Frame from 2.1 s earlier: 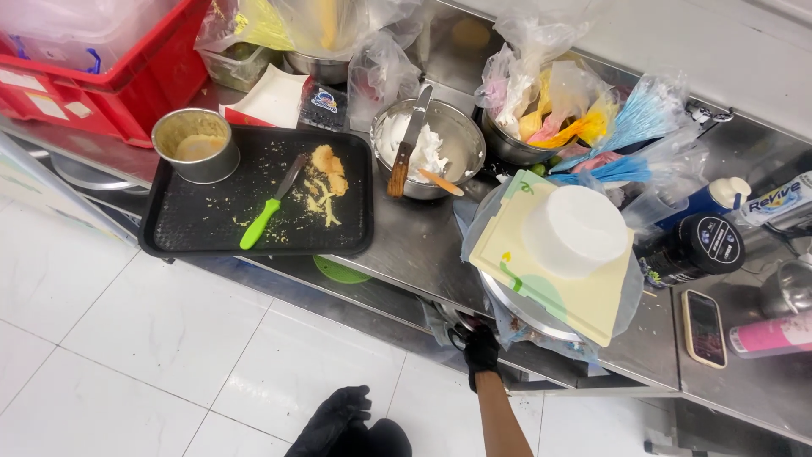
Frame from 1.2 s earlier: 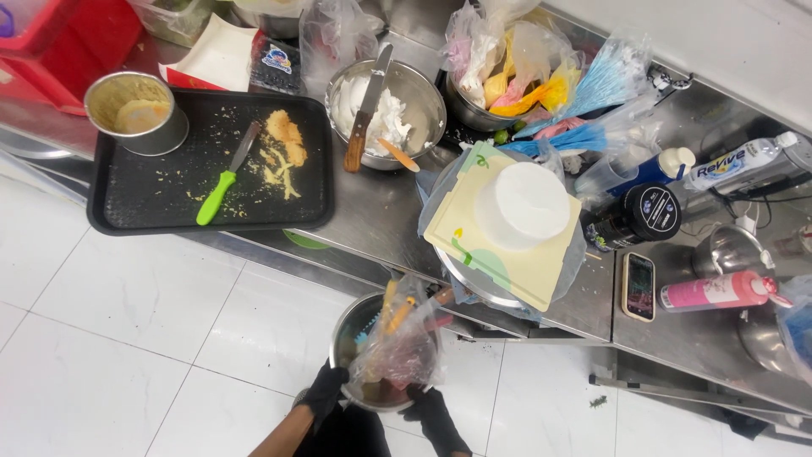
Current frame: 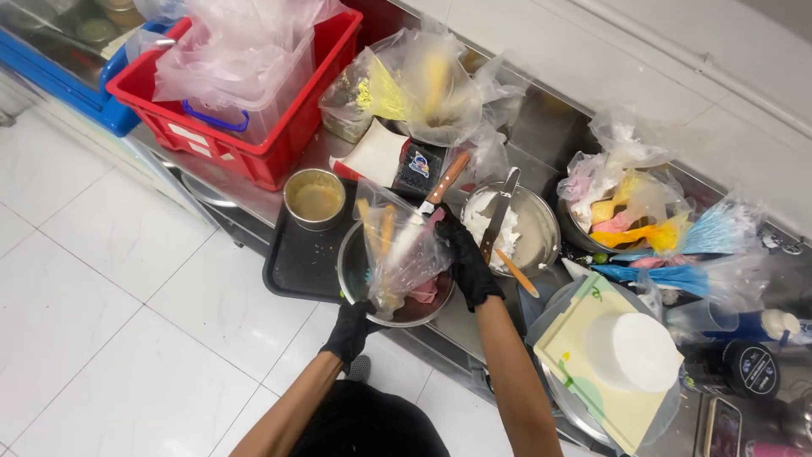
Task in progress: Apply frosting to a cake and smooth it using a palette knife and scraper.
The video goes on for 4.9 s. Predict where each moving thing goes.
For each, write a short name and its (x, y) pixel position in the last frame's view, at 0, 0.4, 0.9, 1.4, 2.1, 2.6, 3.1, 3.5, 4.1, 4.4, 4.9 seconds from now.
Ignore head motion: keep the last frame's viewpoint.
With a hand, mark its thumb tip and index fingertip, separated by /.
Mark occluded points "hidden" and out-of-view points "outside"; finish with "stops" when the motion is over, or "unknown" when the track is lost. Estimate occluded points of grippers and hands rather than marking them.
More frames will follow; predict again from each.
steel bowl of utensils: (396, 269) (396, 240) stops
clear plastic bag: (403, 251) (384, 227) (368, 201) (360, 203) (367, 181) (347, 212) stops
light blue toothed scraper: (369, 275) hidden hidden hidden (426, 234) (383, 226) (403, 264) stops
black scraper with blue dots: hidden hidden hidden hidden (437, 246) (389, 234) (397, 257) (397, 257) (397, 257) (397, 257) hidden
pink cloth: (422, 288) (417, 256) (417, 256) (417, 256) (417, 256) (404, 249) outside outside outside outside (735, 395)
grey cloth: (666, 413) (666, 413) (666, 413) (666, 413) (666, 413) (666, 413) (666, 413) (666, 413) (666, 441) outside outside
white frosted cake on square board: (622, 358) (622, 358) (622, 358) (622, 358) (622, 358) (622, 358) (622, 358) (569, 345) (582, 362) (592, 323) (528, 244)
left hand: (369, 304)/(372, 303) (374, 268)/(324, 234) (379, 229)/(374, 218) (372, 243)/(363, 228) (419, 243)/(406, 186) (384, 234)/(383, 222) (490, 334)/(493, 300) (515, 327)/(512, 324) (543, 338)/(539, 341) (540, 315)/(538, 315) (456, 279)/(456, 256)
right hand: (440, 230)/(437, 212) (415, 210)/(410, 199) (423, 238)/(423, 229) (402, 232)/(401, 225) (465, 251)/(465, 241) (410, 256)/(413, 248) outside/(517, 441) (626, 442)/(623, 431) outside (742, 453)/(726, 449) (791, 375)/(790, 362)

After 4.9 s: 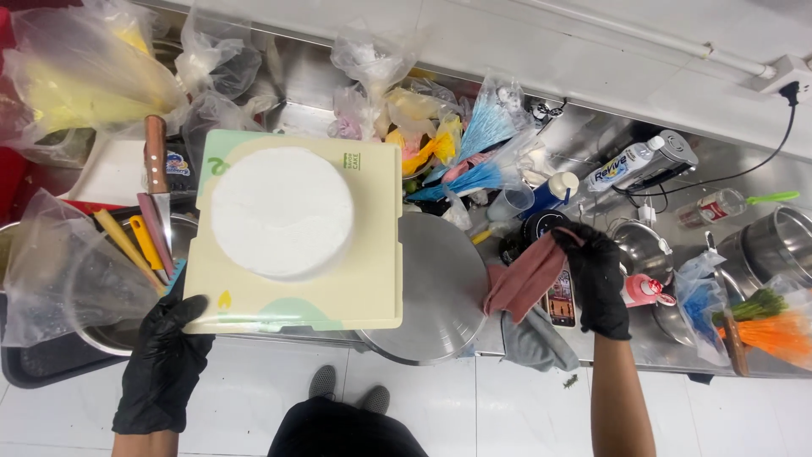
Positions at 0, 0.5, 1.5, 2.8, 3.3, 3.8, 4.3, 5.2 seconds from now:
pink cloth: (525, 277) (403, 257) (438, 289) (417, 281) (420, 279) (433, 276) (427, 290) (413, 295)
white frosted cake on square board: (289, 222) (215, 238) (176, 238) (220, 246) (203, 254) (178, 265) (193, 252) (216, 252)
left hand: (195, 306)/(197, 276) (129, 334)/(127, 313) (89, 348)/(89, 338) (133, 353)/(142, 345) (117, 363)/(129, 355) (96, 380)/(102, 378) (110, 363)/(120, 366) (126, 357)/(131, 348)
right hand: (561, 238)/(559, 227) (425, 245)/(432, 220) (458, 232)/(447, 226) (454, 328)/(470, 302) (443, 278)/(460, 252) (426, 296)/(435, 272) (386, 296)/(392, 270) (437, 315)/(462, 281)

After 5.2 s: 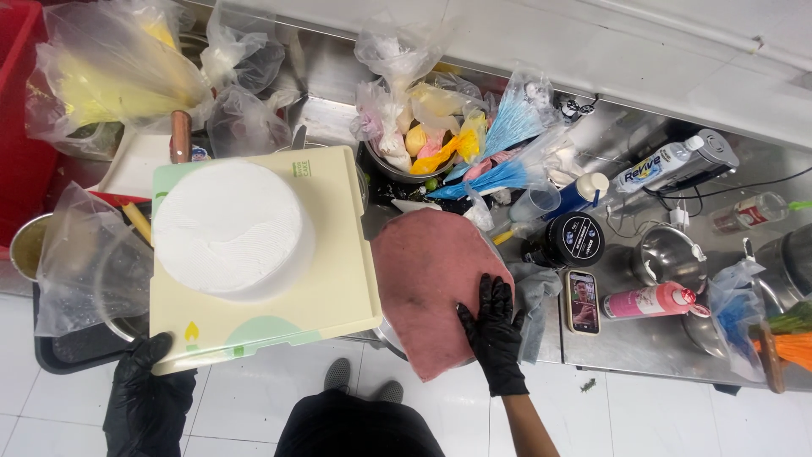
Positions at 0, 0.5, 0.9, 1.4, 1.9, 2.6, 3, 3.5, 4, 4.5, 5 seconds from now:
light blue toothed scraper: hidden hidden hidden hidden hidden (202, 299) (202, 299) (202, 299) (204, 279) (204, 310) (115, 304)
pink cloth: (438, 289) (440, 295) (439, 297) (446, 288) (445, 284) (374, 273) stops
white frosted cake on square board: (247, 241) (208, 249) (185, 263) (186, 267) (200, 270) (335, 244) (451, 278) (447, 288) stops
left hand: (161, 341)/(165, 333) (124, 362)/(128, 363) (106, 380)/(119, 373) (103, 390)/(118, 371) (118, 387)/(131, 363) (258, 322)/(265, 302) (381, 313)/(388, 308) (364, 319)/(336, 332) (212, 280)/(209, 291) (189, 313)/(189, 313) (100, 334)/(96, 323)
right hand: (462, 311)/(488, 278) (381, 232)/(375, 221) (388, 249)/(380, 242) (389, 238)/(382, 224) (359, 279)/(355, 265) (413, 374)/(447, 334) (498, 315)/(509, 290) (459, 384)/(447, 371) (380, 389)/(370, 372) (250, 277)/(248, 258) (252, 275)/(244, 271)

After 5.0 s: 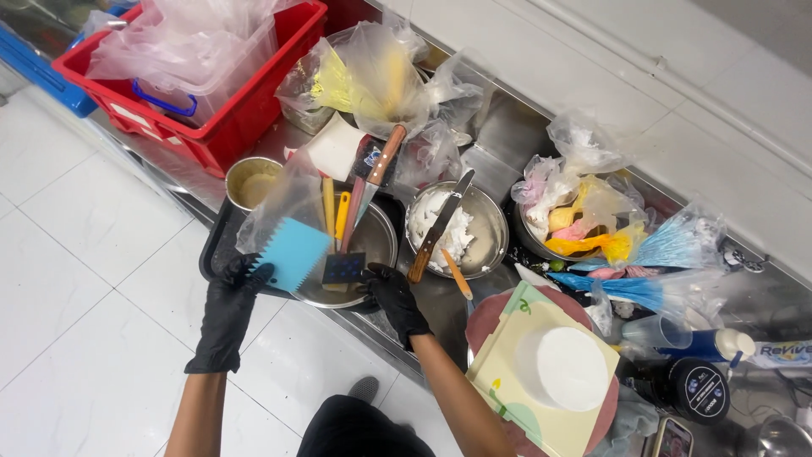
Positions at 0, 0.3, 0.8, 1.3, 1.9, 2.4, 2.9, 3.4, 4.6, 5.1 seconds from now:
light blue toothed scraper: (292, 254) (387, 356) outside (584, 428) (587, 429) (584, 429) (586, 435) (585, 423) (586, 418) (578, 428)
pink cloth: (487, 320) (487, 320) (487, 320) (492, 354) (502, 421) (490, 368) (505, 324) (471, 366) (482, 364) (464, 342)
white frosted cake on square board: (558, 371) (558, 371) (558, 371) (566, 372) (563, 370) (571, 375) (569, 378) (550, 368) (560, 367) (540, 371)
round metal turntable: (539, 371) (539, 371) (539, 371) (551, 374) (541, 372) (556, 382) (550, 376) (532, 377) (542, 375) (524, 372)
left hand: (267, 271)/(266, 261) (366, 345)/(383, 331) (449, 342)/(452, 354) (446, 356)/(465, 376) (440, 346)/(461, 368) (442, 324)/(474, 340) (450, 331)/(475, 355) (461, 383)/(460, 374) (476, 395)/(480, 375) (463, 392)/(465, 388)
right hand: (372, 274)/(365, 268) (404, 367)/(404, 355) outside (558, 449)/(563, 444) (558, 447)/(562, 446) (556, 446)/(557, 447) (556, 450)/(560, 447) (555, 441)/(558, 439) (558, 435)/(559, 440) (550, 447)/(556, 442)

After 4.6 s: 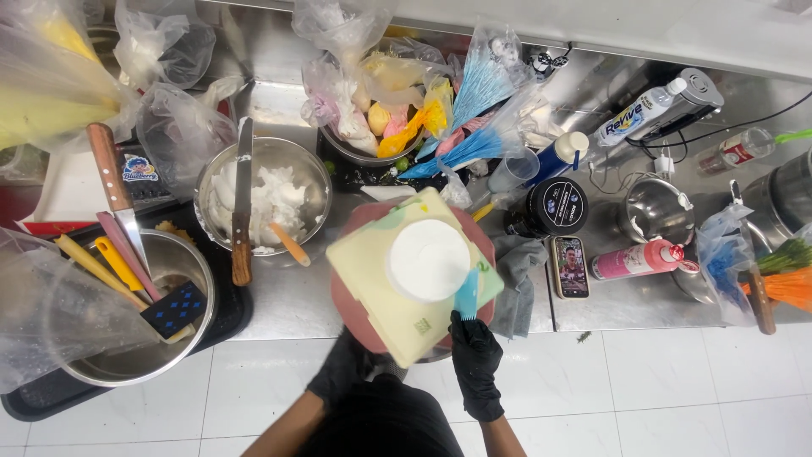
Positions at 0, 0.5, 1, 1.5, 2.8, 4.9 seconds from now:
light blue toothed scraper: (467, 294) (462, 309) (472, 300) (462, 305) (530, 290) (456, 262)
pink cloth: (351, 311) (339, 293) (340, 270) (344, 252) (348, 301) (437, 354)
left hand: (368, 336)/(371, 311) (365, 334)/(374, 324) (332, 312)/(358, 308) (321, 290)/(358, 292) (364, 371)/(369, 365) (316, 314)/(356, 318)
right hand: (455, 321)/(458, 324) (451, 337)/(455, 328) (460, 325)/(462, 321) (450, 330)/(451, 330) (524, 315)/(516, 306) (462, 254)/(472, 243)

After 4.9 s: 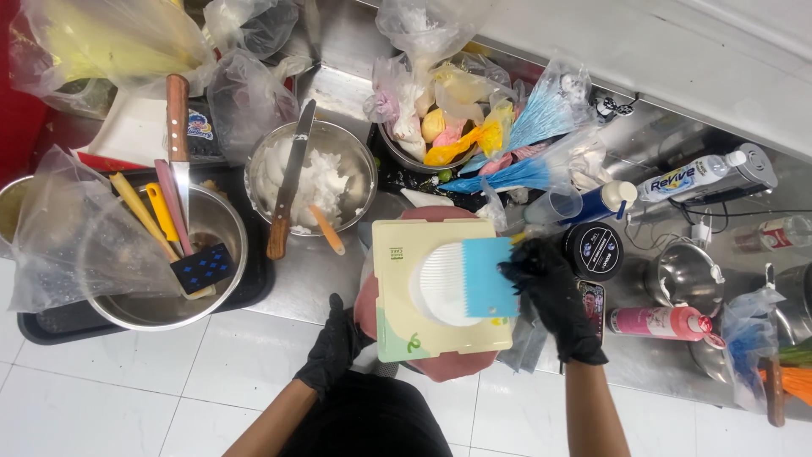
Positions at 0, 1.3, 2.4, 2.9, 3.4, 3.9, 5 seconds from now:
light blue toothed scraper: (490, 277) (451, 286) (467, 288) (462, 291) (493, 290) (471, 323) (481, 320)
pink cloth: (447, 362) (410, 354) (381, 330) (371, 269) (375, 321) (373, 255) (408, 352)
left hand: (338, 298)/(373, 310) (342, 297)/(376, 312) (343, 298)/(379, 313) (348, 299)/(382, 310) (340, 293)/(382, 305) (323, 275)/(364, 278) (318, 275)/(364, 273)
right hand: (498, 270)/(510, 261) (469, 275)/(484, 265) (484, 280)/(498, 274) (475, 283)/(489, 278) (500, 282)/(511, 272) (483, 315)/(499, 315) (495, 314)/(509, 314)

